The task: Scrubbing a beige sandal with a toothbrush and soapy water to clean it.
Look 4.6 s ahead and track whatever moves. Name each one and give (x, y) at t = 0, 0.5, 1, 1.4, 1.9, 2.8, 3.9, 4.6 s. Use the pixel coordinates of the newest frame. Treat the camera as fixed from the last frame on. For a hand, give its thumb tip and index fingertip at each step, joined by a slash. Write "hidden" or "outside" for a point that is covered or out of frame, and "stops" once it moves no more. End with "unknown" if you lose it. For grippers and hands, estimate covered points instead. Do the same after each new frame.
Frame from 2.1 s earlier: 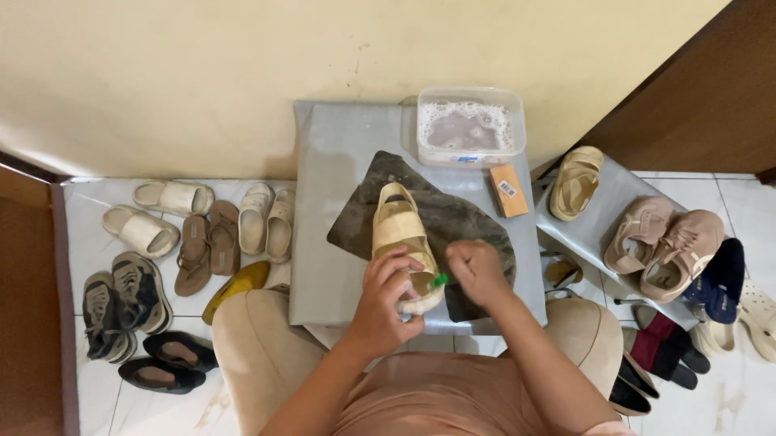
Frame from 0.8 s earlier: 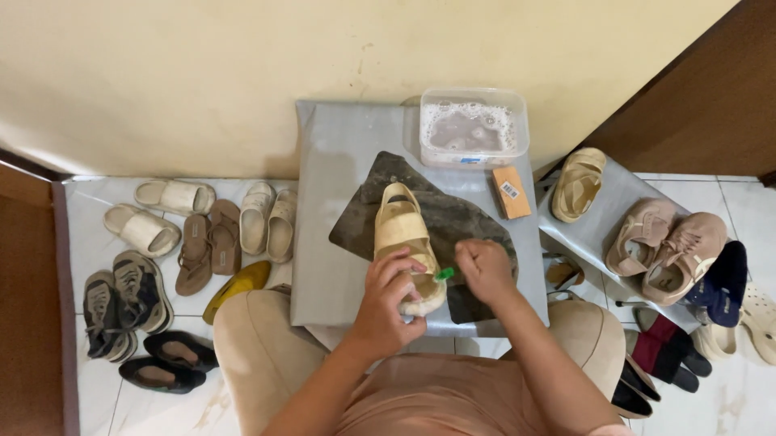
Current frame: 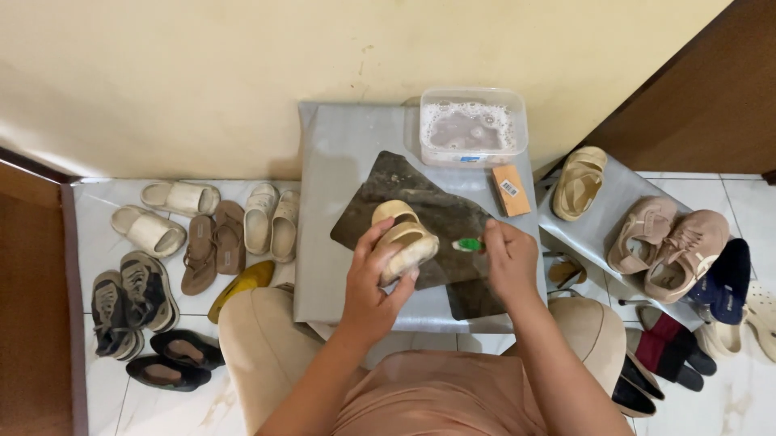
green toothbrush: (495, 246) (471, 256) (455, 263) (456, 250) (446, 259) (459, 242) (453, 244) (447, 253)
left hand: (414, 267)/(403, 244) (424, 284)/(418, 248) (413, 279)/(400, 246) (416, 277)/(412, 246) (418, 281)/(416, 249) (424, 278)/(411, 249) (414, 279)/(404, 254) (416, 282)/(401, 257)
right hand: (491, 221)/(485, 255) (451, 237)/(459, 265) (444, 233)/(445, 272) (446, 228)/(452, 258) (433, 234)/(445, 270) (445, 223)/(455, 249) (441, 220)/(453, 253) (430, 235)/(440, 266)

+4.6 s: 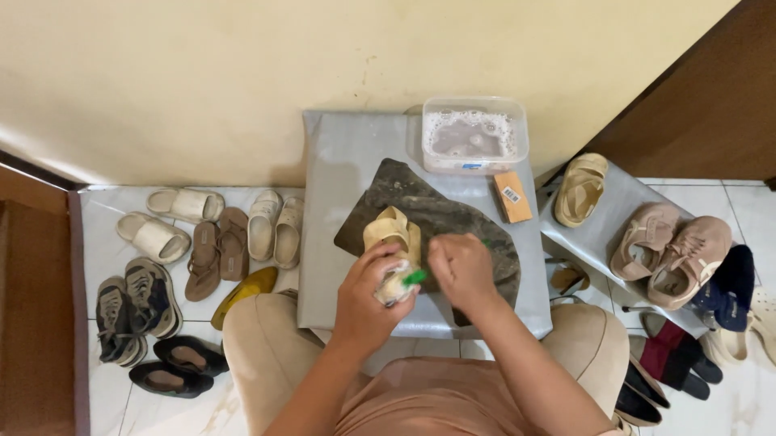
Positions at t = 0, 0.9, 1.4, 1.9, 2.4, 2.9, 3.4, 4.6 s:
beige two-strap sandal: (393, 249) (396, 249) (395, 249) (389, 249) (370, 251) (369, 235) (408, 241) (393, 240)
green toothbrush: (450, 259) (458, 256) (462, 248) (484, 255) (506, 234) (509, 241) stops
dark camouflage cloth: (439, 229) (439, 229) (439, 229) (439, 229) (439, 229) (439, 229) (439, 229) (442, 245)
left hand: (419, 288)/(404, 263) (424, 290)/(412, 266) (425, 283)/(410, 262) (413, 280)/(397, 255) (369, 256)/(356, 228) (433, 245)/(399, 214) (458, 265)/(449, 235) (382, 220)/(367, 198)
right hand: (432, 242)/(443, 273) (438, 245)/(445, 264) (446, 230)/(452, 251) (460, 230)/(468, 247) (511, 260)/(508, 234) (488, 294)/(511, 271) (474, 237)/(468, 222) (480, 265)/(483, 252)

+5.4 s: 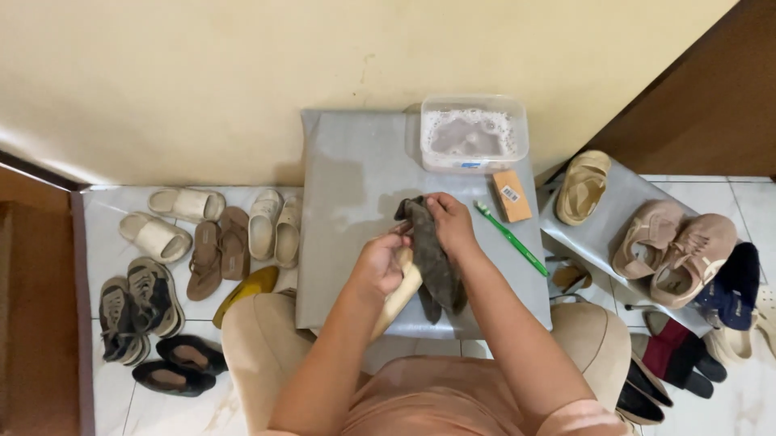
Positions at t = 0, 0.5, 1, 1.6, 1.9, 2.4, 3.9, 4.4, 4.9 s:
beige two-strap sandal: (400, 281) (394, 276) (395, 259) (403, 264) (408, 268) (366, 282) (362, 214) stops
dark camouflage cloth: (433, 256) (422, 262) (412, 292) (412, 291) (415, 327) (456, 264) (435, 243) (436, 243) (438, 277)
left hand: (410, 235)/(409, 228) (402, 226)/(407, 219) (396, 225)/(397, 216) (398, 220)/(390, 220) (405, 225)/(395, 216) (446, 271)/(437, 224) (454, 287)/(456, 251) (450, 242)/(446, 251) (483, 257)/(468, 210)
right hand: (428, 198)/(422, 198) (413, 270)/(419, 244) (432, 303)/(416, 283) (409, 312)/(395, 293) (432, 375)/(402, 355) (467, 248)/(460, 214) (492, 276)/(488, 256) (495, 276)/(484, 267) (503, 274)/(491, 267)

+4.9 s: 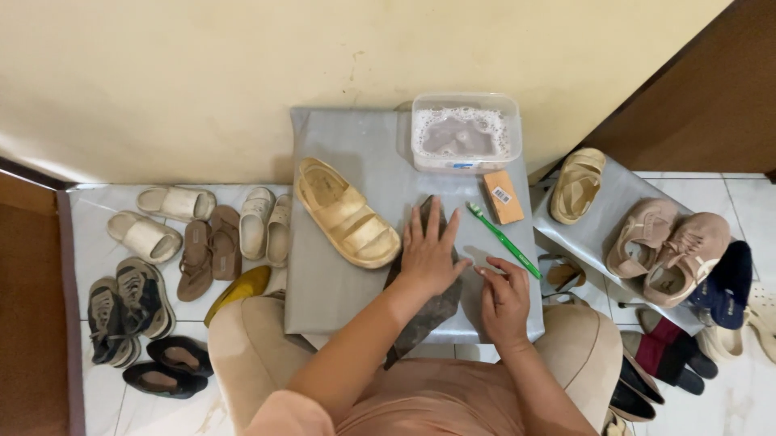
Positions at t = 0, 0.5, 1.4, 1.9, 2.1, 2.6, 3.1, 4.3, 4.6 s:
beige two-strap sandal: (347, 214) (347, 214) (347, 214) (347, 214) (337, 218) (335, 196) (339, 169) (369, 270) (367, 271)
green toothbrush: (503, 240) (503, 240) (503, 240) (503, 236) (502, 233) (505, 193) (490, 144) (482, 262) (467, 289)
dark camouflage cloth: (424, 281) (423, 305) (444, 289) (453, 285) stops
left hand: (469, 261)/(455, 212) (456, 250)/(447, 255) (411, 295)/(398, 250) (457, 317)/(450, 280) (373, 269)/(386, 248) (358, 237)/(360, 227) (331, 228)/(327, 208) (439, 296)/(434, 265) (427, 269)/(423, 240)
right hand: (490, 277)/(477, 270) (477, 279)/(462, 273) (478, 284)/(495, 245) (513, 252)/(511, 236) (512, 247)/(511, 235) (513, 214)/(515, 196) (505, 147)/(496, 144) (494, 280)/(484, 260) (482, 318)/(472, 289)

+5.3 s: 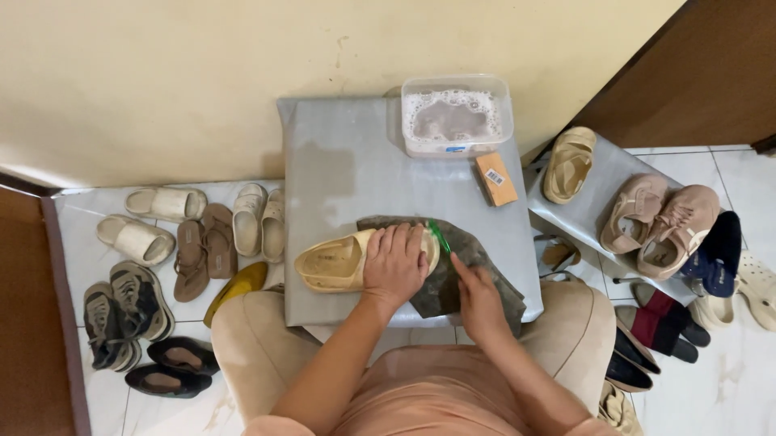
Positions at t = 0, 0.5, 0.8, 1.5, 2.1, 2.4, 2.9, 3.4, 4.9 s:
green toothbrush: (452, 256) (453, 259) (460, 282) (447, 260) (456, 265) (457, 257) (461, 250) (461, 253) (458, 258)
right hand: (463, 283)/(456, 255) (464, 289)/(458, 259) (474, 317)/(466, 285) (458, 287)/(451, 258) (486, 297)/(463, 267) (485, 286)/(463, 262) (491, 272)/(464, 253) (491, 280)/(465, 258) (469, 282)/(458, 259)

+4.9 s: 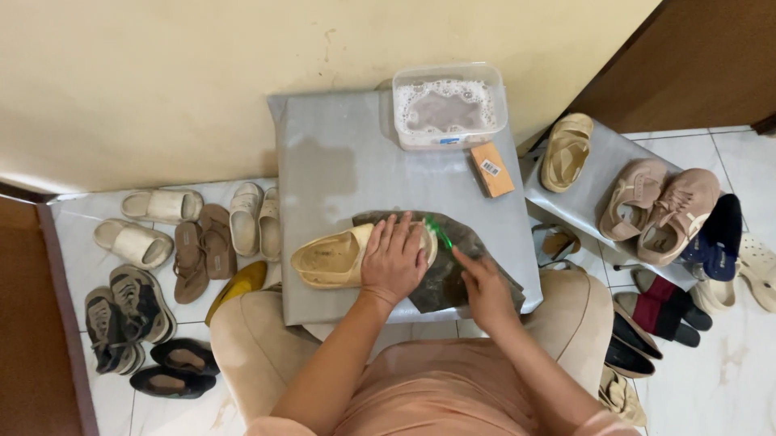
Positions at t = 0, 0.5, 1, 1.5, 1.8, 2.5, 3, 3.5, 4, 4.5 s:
beige two-strap sandal: (361, 256) (362, 256) (361, 256) (359, 257) (358, 252) (380, 236) (417, 235) stops
green toothbrush: (455, 251) (454, 255) (459, 277) (473, 296) (490, 277) (439, 315) (449, 287) (429, 299) (481, 209) (470, 117)
left hand: (423, 249)/(421, 224) (423, 247)/(422, 227) (423, 248)/(425, 226) (415, 249)/(422, 220) (392, 262)/(390, 226) (366, 276)/(375, 256) (396, 269)/(402, 260) (385, 273)/(403, 251) (382, 271)/(400, 253) (383, 280)/(404, 257)
right hand: (467, 275)/(455, 252) (464, 282)/(456, 254) (466, 304)/(462, 275) (478, 321)/(477, 293) (495, 307)/(493, 284) (457, 329)/(440, 308) (477, 310)/(456, 287) (459, 315)/(433, 294) (492, 227)/(481, 214) (482, 113)/(469, 116)

